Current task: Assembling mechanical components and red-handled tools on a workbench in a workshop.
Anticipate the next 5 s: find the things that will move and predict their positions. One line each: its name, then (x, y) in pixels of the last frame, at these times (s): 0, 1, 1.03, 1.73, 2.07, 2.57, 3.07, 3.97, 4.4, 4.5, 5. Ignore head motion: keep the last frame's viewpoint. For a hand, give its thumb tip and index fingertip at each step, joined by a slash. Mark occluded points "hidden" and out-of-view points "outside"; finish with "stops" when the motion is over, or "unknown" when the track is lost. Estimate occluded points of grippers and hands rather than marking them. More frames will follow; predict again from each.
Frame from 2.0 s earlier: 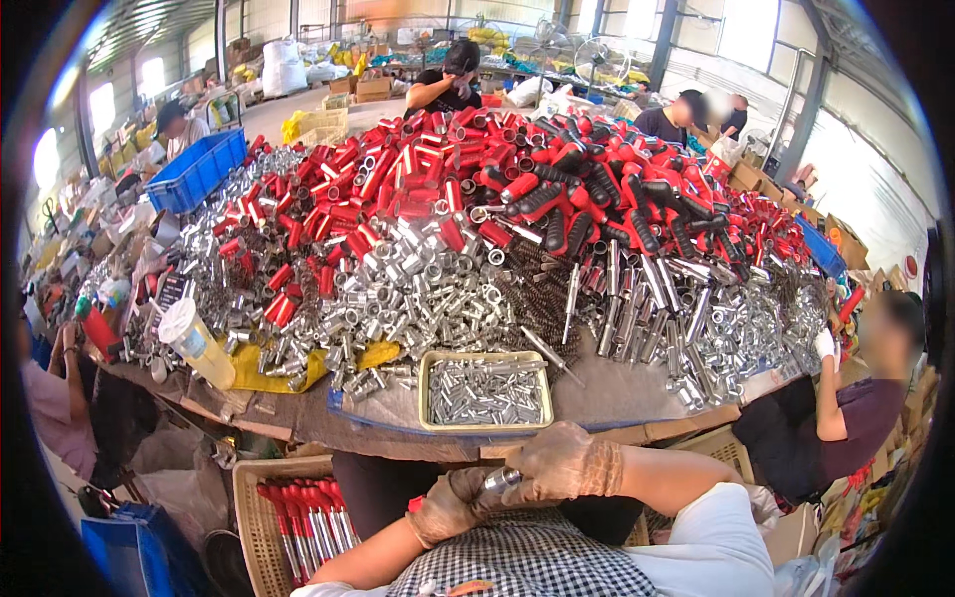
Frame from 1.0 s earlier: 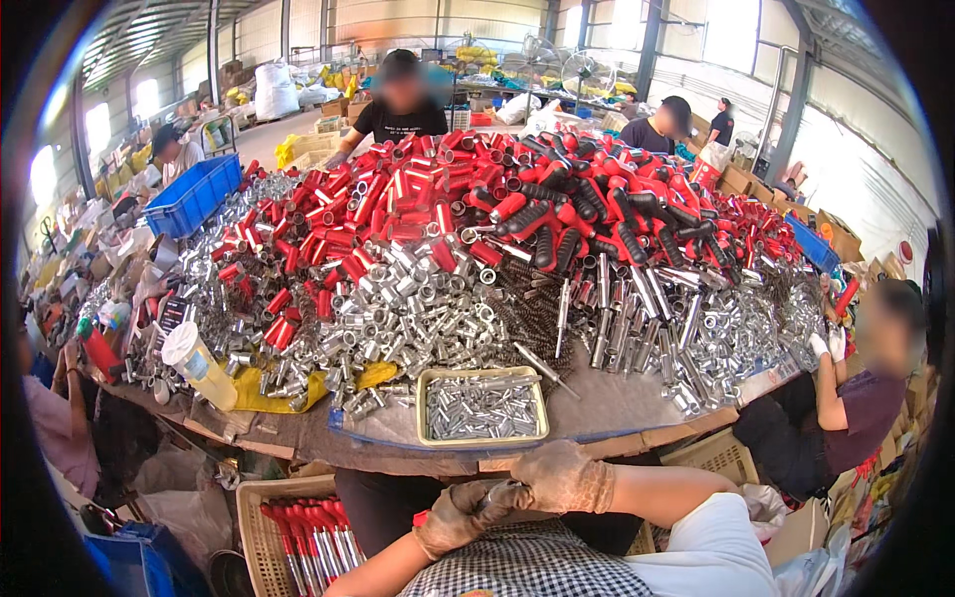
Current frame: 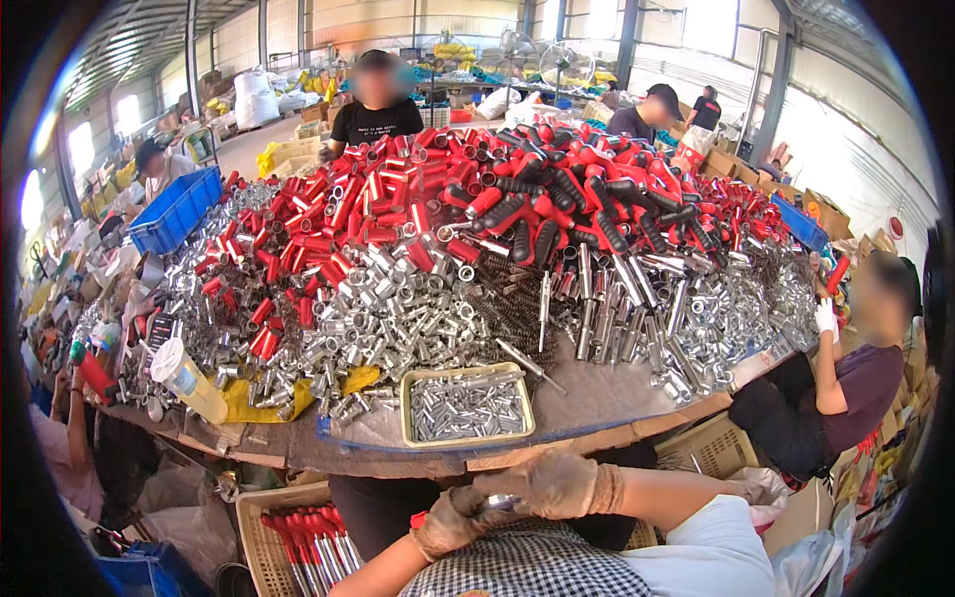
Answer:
red-handled metal tool: (475, 509) (472, 512) (472, 510) (420, 508) (507, 493) (549, 507) hidden hidden hidden hidden (506, 498)
left hand: (509, 514)/(511, 490) (471, 515)/(477, 506) (481, 516)/(485, 504) (348, 504)/(359, 517) (483, 484)/(506, 487) (546, 497)/(556, 501) (516, 486)/(525, 483) (500, 474)/(503, 467) (511, 488)/(514, 481) (512, 498)/(514, 491) (466, 499)/(479, 478)
right hand: (504, 507)/(477, 475) (456, 536)/(441, 519) (455, 529)/(441, 512) (501, 524)/(471, 509) (546, 507)/(537, 505) (548, 501)/(545, 503) (509, 477)/(516, 477) (457, 462)/(454, 461) (463, 468)/(454, 467) (459, 460)/(450, 459) (564, 517)/(529, 506)

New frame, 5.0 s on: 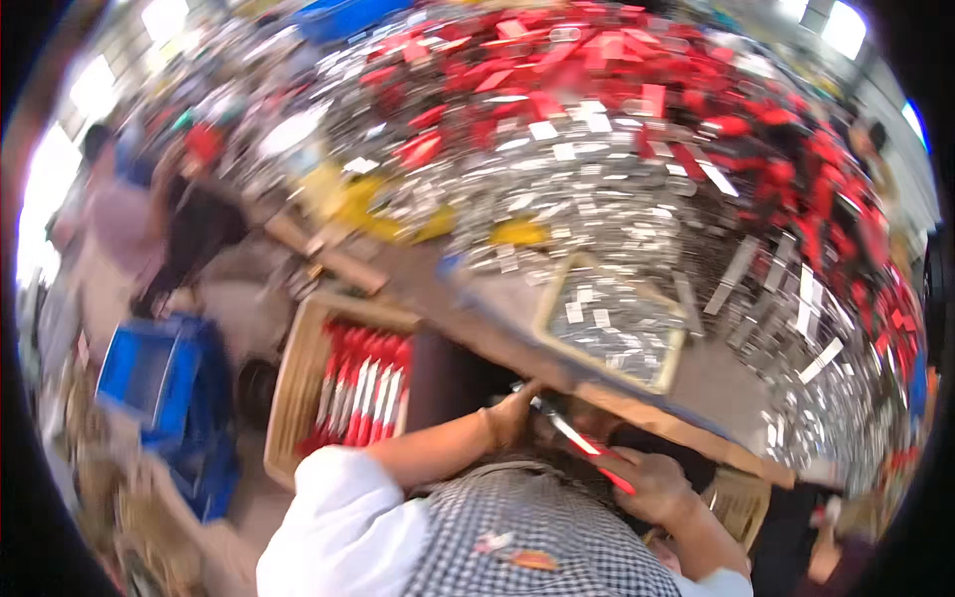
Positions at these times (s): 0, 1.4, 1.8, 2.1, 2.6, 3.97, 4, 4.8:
red-handled metal tool: (575, 437) (329, 398) (319, 406) stops
left hand: (535, 412)/(560, 400) (345, 455)/(342, 442) (334, 469)/(333, 467) (333, 452)/(330, 455) (345, 461)/(334, 451) (335, 460)/(333, 455) (336, 461)/(334, 455) (356, 457)/(351, 452)
right hand: (613, 492)/(593, 462) (539, 439)/(536, 429) (530, 450)/(529, 441) (525, 452)/(526, 438) (530, 453)/(529, 442) (527, 456)/(528, 444) (528, 455)/(529, 443) (534, 452)/(535, 442)

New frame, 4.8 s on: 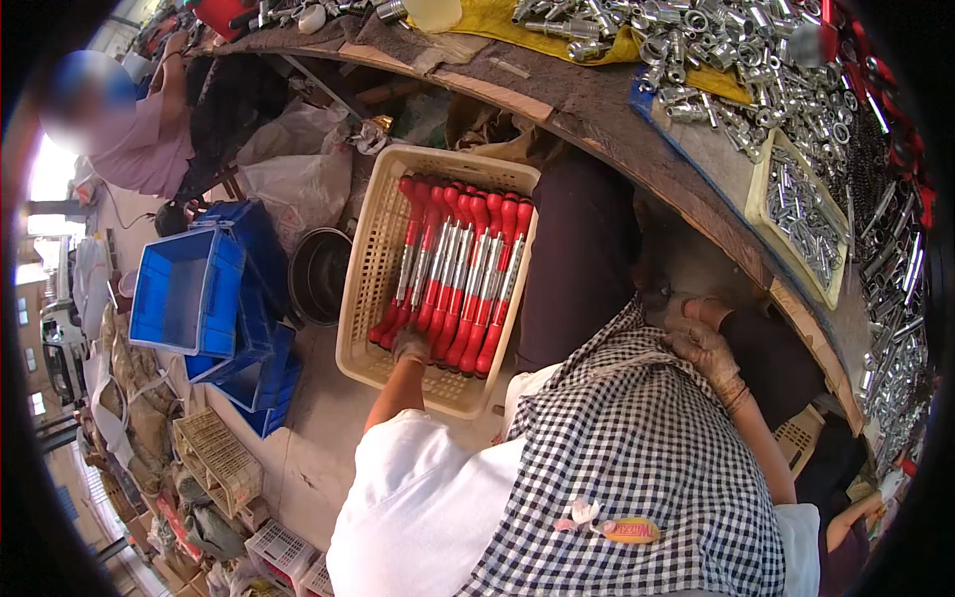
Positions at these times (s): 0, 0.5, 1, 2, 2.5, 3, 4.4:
steel plunger rod: hidden hidden (851, 228) (861, 234) (861, 352) (856, 353) (823, 337)
left hand: (432, 331)/(424, 325) (446, 346)/(429, 332) (435, 279)/(423, 264) (730, 134)/(733, 111) outside outside outside
right hand: (675, 340)/(669, 327) (671, 344)/(665, 328) (716, 339)/(715, 315) (860, 273)/(856, 249) (863, 351)/(856, 332) (875, 353)/(850, 330) (813, 321)/(819, 319)

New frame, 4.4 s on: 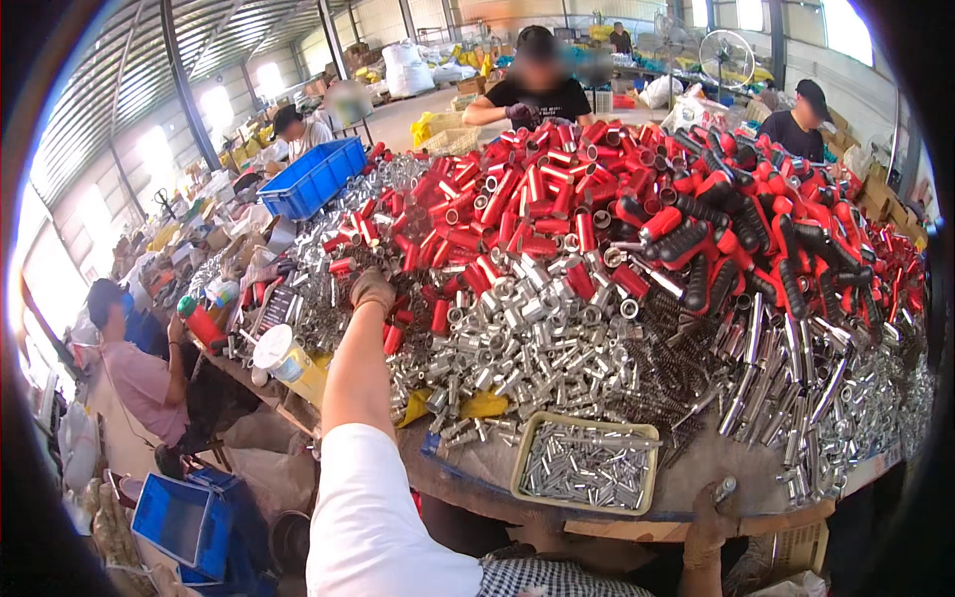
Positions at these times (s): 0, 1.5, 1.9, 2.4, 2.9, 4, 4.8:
steel plunger rod: (724, 491) (635, 552) (735, 476) (643, 533) (641, 545) (726, 534) (661, 540)
chrome metal tube: hidden hidden hidden hidden hidden (738, 380) (594, 496)
dark coil spring: (369, 270) hidden (378, 435) (580, 521) hidden hidden hidden
left hand: (377, 290)/(372, 287) (625, 572)/(646, 540) (390, 440)/(366, 416) (573, 532)/(582, 504) (621, 539)/(626, 516) (731, 401)/(720, 382) (599, 486)/(585, 444)
right hand: (709, 485)/(716, 478) (596, 575)/(623, 513) (730, 470)/(730, 460) (666, 552)/(667, 527) (647, 564)/(654, 524) (722, 555)/(725, 537) (657, 560)/(673, 538)

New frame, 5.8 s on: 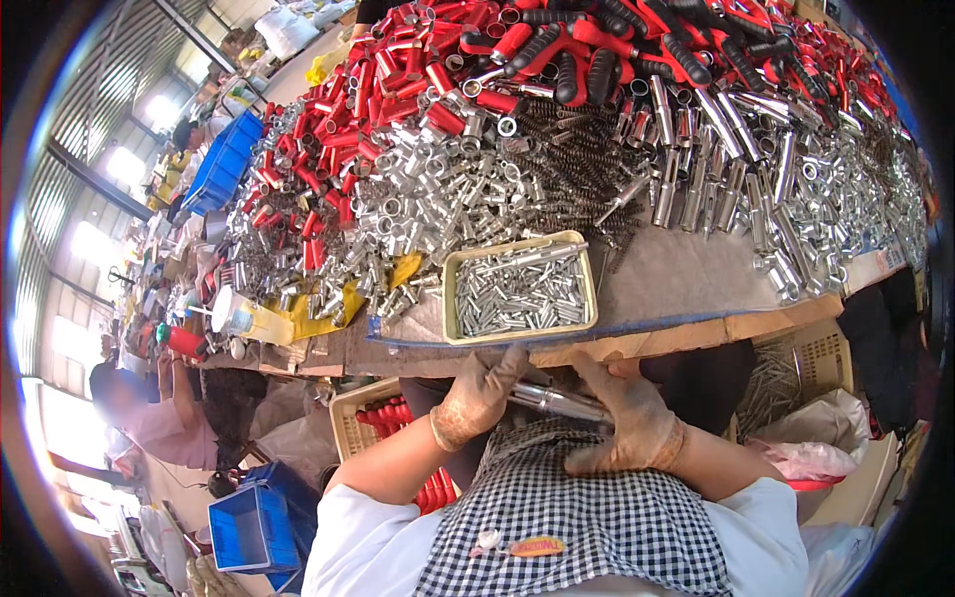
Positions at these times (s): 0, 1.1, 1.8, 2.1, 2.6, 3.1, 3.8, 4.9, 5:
steel plunger rod: (585, 410) (609, 399) (601, 409) hidden hidden hidden hidden hidden hidden
chrome metal tube: (537, 398) (577, 390) (568, 401) (580, 410) (591, 414) (593, 424) (574, 410) (597, 352) (595, 343)
red metal sleeve: hidden hidden hidden hidden hidden hidden hidden (292, 225) (331, 205)
left hand: (523, 345)/(539, 383) (555, 347)/(553, 353) (526, 353)/(531, 354) (570, 385)/(572, 381) (573, 420)/(565, 420) (578, 439)/(593, 403) (547, 438)/(545, 404) (307, 221)/(291, 218) (350, 210)/(332, 196)
right hand: (569, 442)/(580, 351) (598, 418)/(602, 367) (594, 425)/(600, 362) (591, 436)/(590, 378) (600, 424)/(598, 378) (602, 439)/(588, 380) (597, 429)/(584, 377) (611, 395)/(610, 348) (610, 394)/(609, 351)

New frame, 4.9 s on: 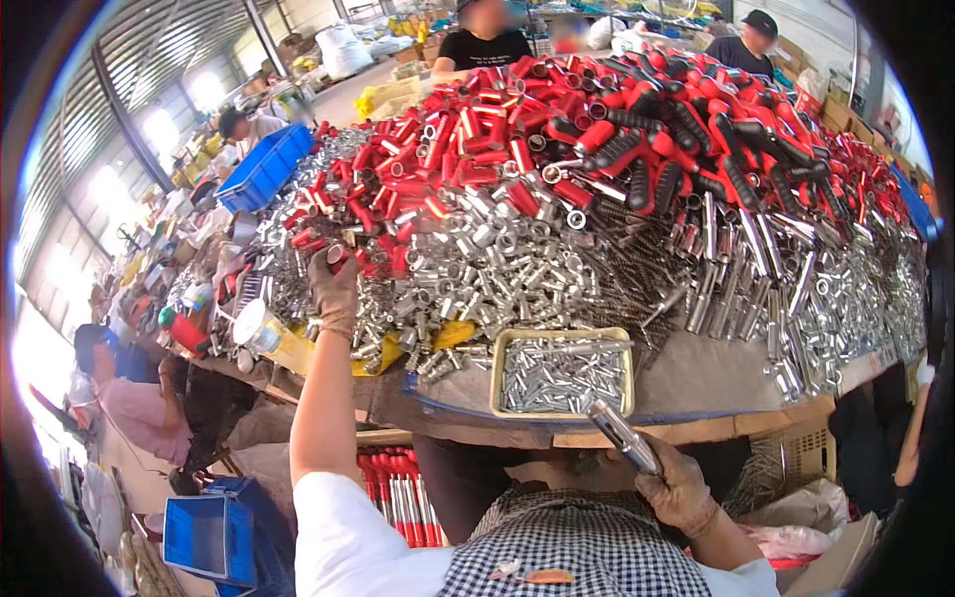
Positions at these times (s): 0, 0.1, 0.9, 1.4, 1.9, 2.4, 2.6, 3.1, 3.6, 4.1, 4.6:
chrome metal tube: (627, 439) (625, 431) (650, 425) (626, 451) (597, 459) (606, 452) (571, 471) (562, 495) (571, 464) hidden hidden
red metal sleeve: (337, 257) (389, 250) (591, 315) (590, 387) (551, 403) (582, 403) (546, 392) (576, 428) (612, 449) (624, 431) (598, 404)
red metal sleeve: hidden (356, 262) (522, 285) stops
left hand: (354, 257)/(338, 249) (408, 260)/(392, 241) (609, 340)/(583, 288) (602, 396)/(601, 358) (537, 409)/(558, 371) (589, 446)/(613, 421) (544, 420)/(574, 432) (576, 454)/(588, 449) (617, 475)/(610, 440) (632, 462)/(626, 429) (603, 429)/(600, 403)
right hand: (634, 477)/(638, 436) (633, 476)/(635, 439) (659, 472)/(649, 443) (628, 490)/(617, 459) (624, 495)/(588, 461) (605, 479)/(586, 440) (640, 416)/(631, 414) (678, 367)/(690, 348) (665, 449)/(649, 434) (661, 429)/(653, 414) (645, 421)/(631, 339)

